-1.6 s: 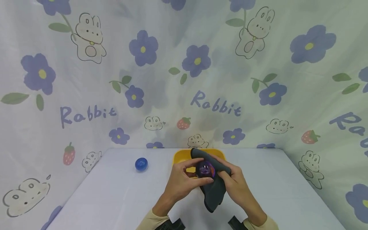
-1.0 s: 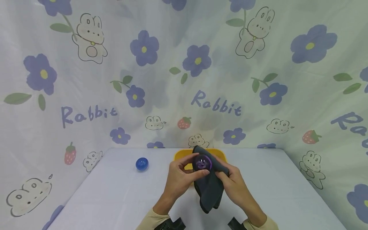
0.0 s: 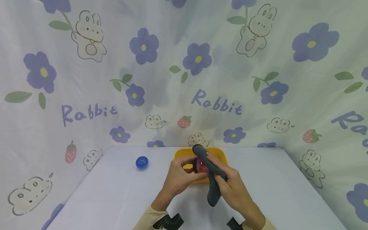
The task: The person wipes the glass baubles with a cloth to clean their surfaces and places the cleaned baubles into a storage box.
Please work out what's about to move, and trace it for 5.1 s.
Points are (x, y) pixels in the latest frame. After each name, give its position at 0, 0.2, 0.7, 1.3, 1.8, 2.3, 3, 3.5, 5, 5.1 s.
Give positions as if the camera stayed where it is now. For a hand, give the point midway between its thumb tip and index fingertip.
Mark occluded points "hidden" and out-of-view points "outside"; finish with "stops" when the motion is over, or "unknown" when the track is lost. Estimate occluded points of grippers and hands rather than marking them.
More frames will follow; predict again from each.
purple glass bauble: (201, 166) (204, 169) (204, 167) (199, 160) (200, 162) (203, 168) (204, 167) (196, 157) (203, 168) (203, 168)
dark gray cloth: (213, 175) (216, 177) (212, 182) (210, 181) (212, 179) (214, 175) (213, 181) (207, 183) (213, 182) (211, 182)
left hand: (199, 165) (201, 168) (200, 165) (195, 159) (197, 162) (201, 167) (200, 165) (191, 156) (199, 168) (198, 166)

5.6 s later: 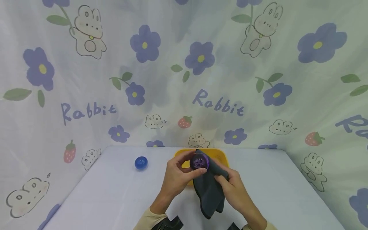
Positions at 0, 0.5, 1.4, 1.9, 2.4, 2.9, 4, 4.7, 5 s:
purple glass bauble: (200, 163) (200, 166) (207, 176) (206, 175) (203, 172) (199, 167) (199, 165) (193, 161) (193, 160)
dark gray cloth: (209, 184) (214, 179) (217, 185) (216, 187) (212, 188) (212, 184) (222, 175) stops
left hand: (195, 161) (197, 166) (203, 175) (203, 175) (200, 171) (196, 166) (194, 166) (188, 160) (187, 158)
right hand: (207, 167) (208, 167) (207, 168) (208, 167) (207, 168) (208, 168) (221, 161) stops

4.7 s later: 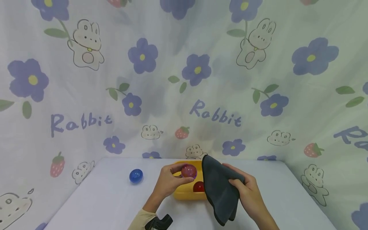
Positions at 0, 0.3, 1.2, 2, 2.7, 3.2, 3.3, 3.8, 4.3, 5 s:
purple glass bauble: (189, 172) (189, 171) (192, 174) (193, 175) (197, 170) stops
dark gray cloth: (220, 188) (221, 188) (223, 186) (224, 185) (224, 182) (227, 180) (228, 181) (230, 179) (226, 179) (226, 181)
left hand: (185, 172) (184, 170) (187, 174) (191, 178) (181, 164) (141, 160) (135, 161) (128, 169) (130, 172) (135, 171)
right hand: (221, 172) (221, 172) (224, 172) (226, 170) (226, 168) (229, 165) (229, 165) (232, 163) (229, 163) (228, 165)

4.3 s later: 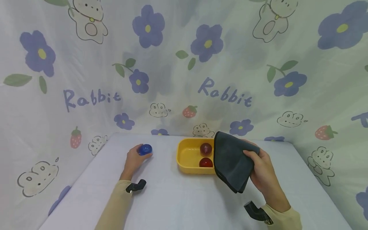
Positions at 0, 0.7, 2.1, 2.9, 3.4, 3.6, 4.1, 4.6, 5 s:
blue glass bauble: (146, 151) (149, 150) (185, 153) (206, 163) (204, 163) (204, 163) (199, 161) (202, 163) (205, 168)
dark gray cloth: (233, 160) (232, 163) (230, 164) (220, 171) (217, 170) (217, 170) (213, 169) (214, 169) (217, 173)
left hand: (139, 150) (144, 149) (182, 151) (201, 163) (200, 163) (199, 162) (196, 160) (198, 163) (201, 166)
right hand: (236, 145) (235, 147) (232, 148) (215, 155) (204, 163) (206, 162) (206, 162) (205, 162) (207, 160)

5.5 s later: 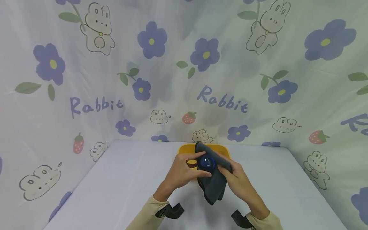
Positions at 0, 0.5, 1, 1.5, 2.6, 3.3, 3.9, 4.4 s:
dark gray cloth: (216, 176) (212, 175) (214, 174) (214, 168) (216, 177) (214, 175) (216, 173) (216, 169)

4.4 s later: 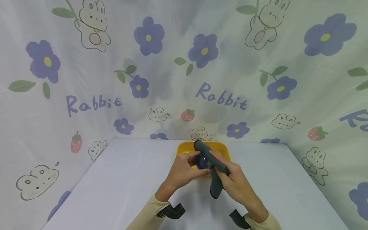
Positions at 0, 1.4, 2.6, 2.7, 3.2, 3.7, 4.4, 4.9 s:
dark gray cloth: (215, 167) (214, 174) (215, 168) (215, 168) (218, 170) (217, 176) (214, 173) (216, 170)

